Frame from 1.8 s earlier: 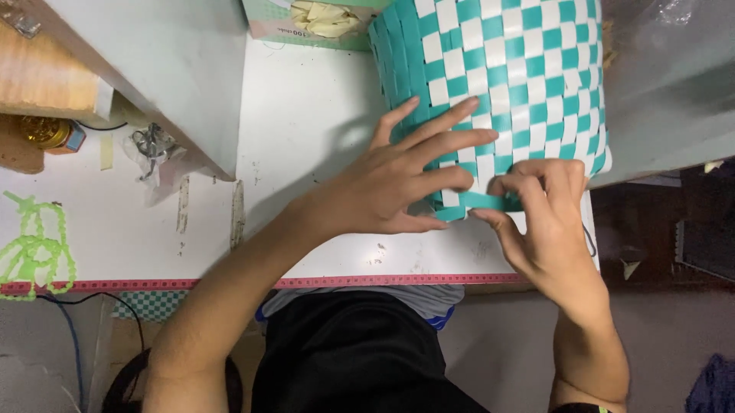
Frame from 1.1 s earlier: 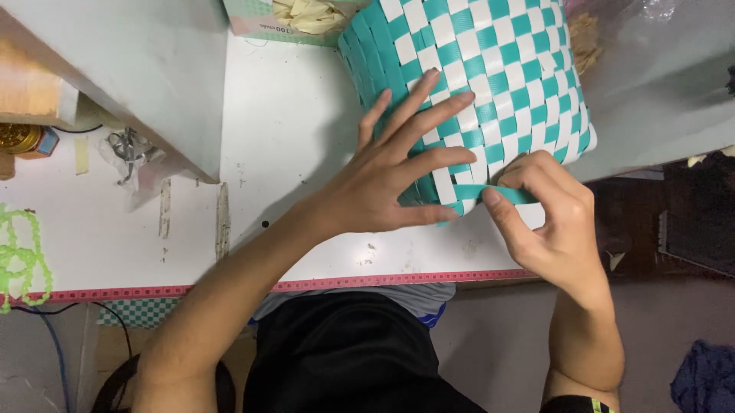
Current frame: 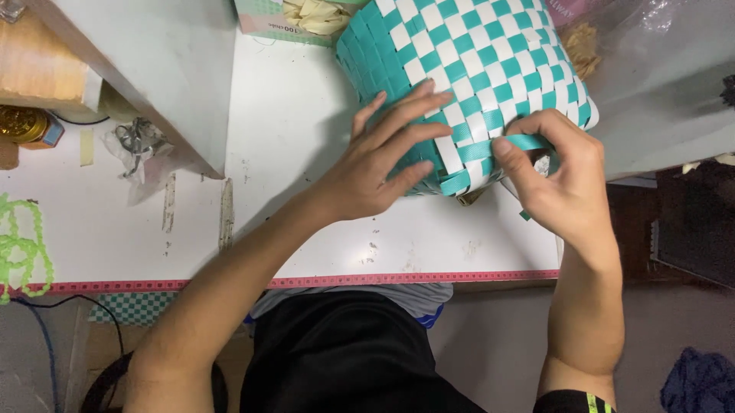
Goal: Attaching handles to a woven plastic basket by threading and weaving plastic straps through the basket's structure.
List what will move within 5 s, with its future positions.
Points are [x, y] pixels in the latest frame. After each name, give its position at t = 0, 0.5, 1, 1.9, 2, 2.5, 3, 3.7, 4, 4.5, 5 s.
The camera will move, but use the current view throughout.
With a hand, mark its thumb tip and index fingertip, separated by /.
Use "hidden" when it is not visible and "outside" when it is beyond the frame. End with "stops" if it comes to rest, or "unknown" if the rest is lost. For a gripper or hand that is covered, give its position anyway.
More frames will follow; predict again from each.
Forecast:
teal and white woven basket: [465, 80] [471, 80] [483, 87] [457, 98] [456, 98] [420, 59] [405, 51] [416, 54] [425, 61] [403, 64] [385, 55]
teal plastic strap: [519, 142] [551, 126] [544, 174] [478, 221] [473, 218] [405, 141] [388, 113] [423, 101] [439, 136] [415, 117] [385, 104]
left hand: [432, 164]/[449, 134] [403, 119]/[355, 73] [435, 150]/[376, 51] [398, 180]/[388, 91] [383, 172]/[376, 87] [400, 155]/[405, 79] [375, 63]/outside [346, 142]/[344, 49] [351, 170]/[338, 102] [360, 173]/[366, 128] [332, 111]/[317, 86]
right hand: [500, 140]/[508, 145] [558, 119]/[562, 124] [556, 170]/[550, 181] [458, 228]/[470, 208] [454, 224]/[454, 204] [404, 154]/[393, 140] [390, 117]/[397, 118] [390, 94]/[404, 107] [399, 143]/[405, 146] [416, 126]/[414, 85] [511, 107]/[521, 99]

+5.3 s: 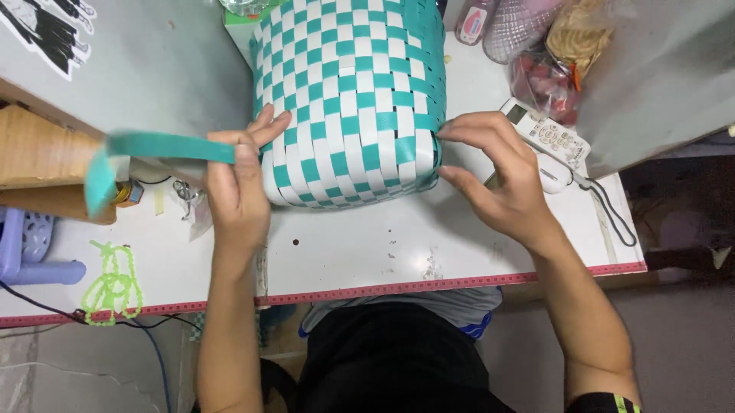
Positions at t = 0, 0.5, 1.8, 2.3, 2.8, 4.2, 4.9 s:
teal and white woven basket: [348, 98] [340, 94] [336, 105] [362, 97] [361, 98] [369, 115] [376, 116]
teal plastic strap: [172, 146] [262, 150] [166, 145] [401, 97] [230, 126] [346, 64] [452, 143]
left hand: [241, 140]/[264, 145] [239, 141]/[268, 137] [220, 143]/[252, 144] [303, 167]/[300, 143] [253, 144]/[273, 133] [273, 130]/[284, 117] [306, 172]/[326, 155]
right hand: [437, 164]/[439, 135] [430, 152]/[423, 127] [556, 99]/[539, 119] [496, 124]/[490, 133] [504, 127]/[480, 134] [469, 119]/[468, 148] [544, 99]/[507, 96]

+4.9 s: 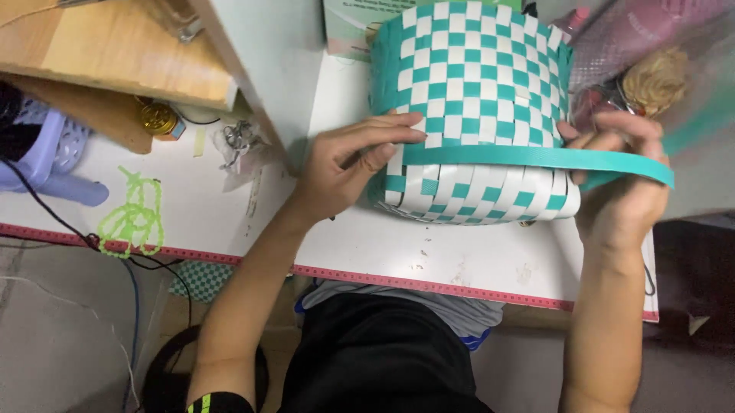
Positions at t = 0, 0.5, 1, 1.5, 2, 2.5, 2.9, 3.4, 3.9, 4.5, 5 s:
teal and white woven basket: [473, 112] [478, 133] [482, 137] [502, 122] [484, 115] [491, 113] [477, 113] [474, 116] [470, 107] [459, 89] [456, 89]
teal plastic strap: [528, 157] [568, 196] [604, 177] [696, 128] [636, 95] [612, 135] [579, 172] [535, 221] [486, 201] [460, 167] [454, 166]
left hand: [395, 151]/[418, 139] [376, 202]/[405, 191] [428, 250]/[419, 196] [445, 240]/[409, 187] [444, 233]/[400, 174] [441, 223]/[412, 167] [438, 192]/[405, 150] [382, 197]/[360, 160] [354, 174]/[338, 157] [414, 180]/[414, 180] [383, 168]/[390, 181]
right hand: [645, 137]/[601, 125] [681, 147]/[627, 140] [685, 153]/[628, 156] [671, 152]/[639, 159] [647, 153]/[658, 140] [623, 201]/[636, 142] [574, 207]/[567, 155] [531, 238]/[541, 209] [475, 231]/[505, 199] [450, 188]/[477, 162] [463, 184]/[494, 167]

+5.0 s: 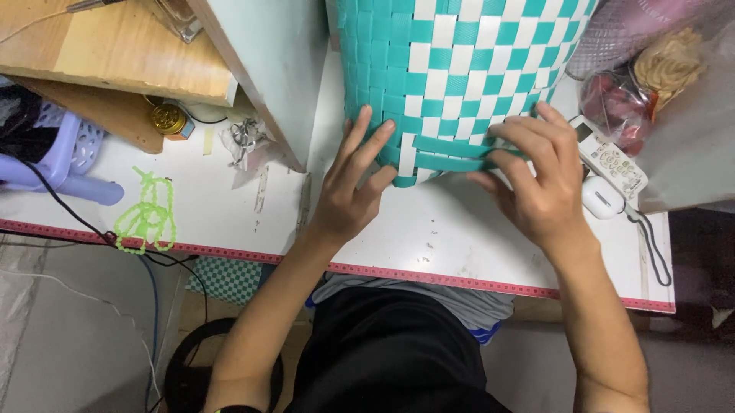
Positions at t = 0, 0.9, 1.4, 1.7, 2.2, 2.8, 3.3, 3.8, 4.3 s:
teal plastic strap: [454, 156] [468, 146] [457, 151] [439, 153] [440, 154] [433, 149] [440, 152] [443, 156] [432, 192]
left hand: [382, 161]/[390, 173] [411, 181]/[396, 155] [422, 197]/[410, 155] [416, 174]/[415, 134] [406, 165]/[415, 131] [398, 149]/[407, 124] [402, 149]/[418, 147] [414, 156]/[412, 164] [413, 160]/[392, 171]
right hand: [463, 174]/[494, 156] [456, 168]/[473, 179] [449, 171]/[467, 179] [440, 173]/[456, 180] [429, 174]/[443, 178] [425, 173]/[449, 172] [425, 163]/[453, 164] [427, 174]/[461, 179] [449, 215]/[463, 218]

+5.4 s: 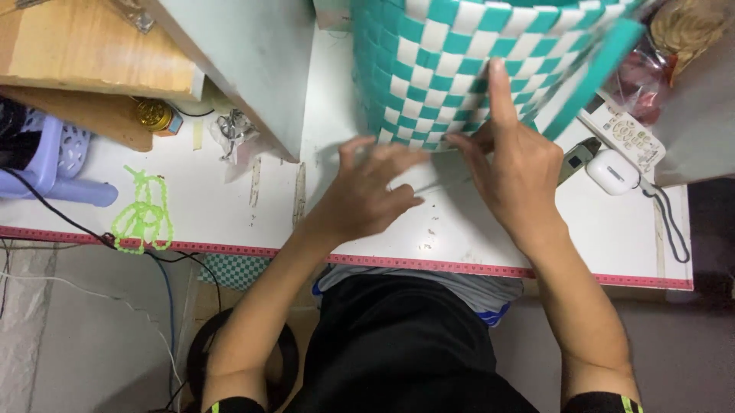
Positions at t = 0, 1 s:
teal plastic strap: [586, 89] [384, 159]
left hand: [418, 192]/[404, 198] [366, 175]/[375, 164]
right hand: [451, 126]/[493, 75] [443, 116]/[494, 60]

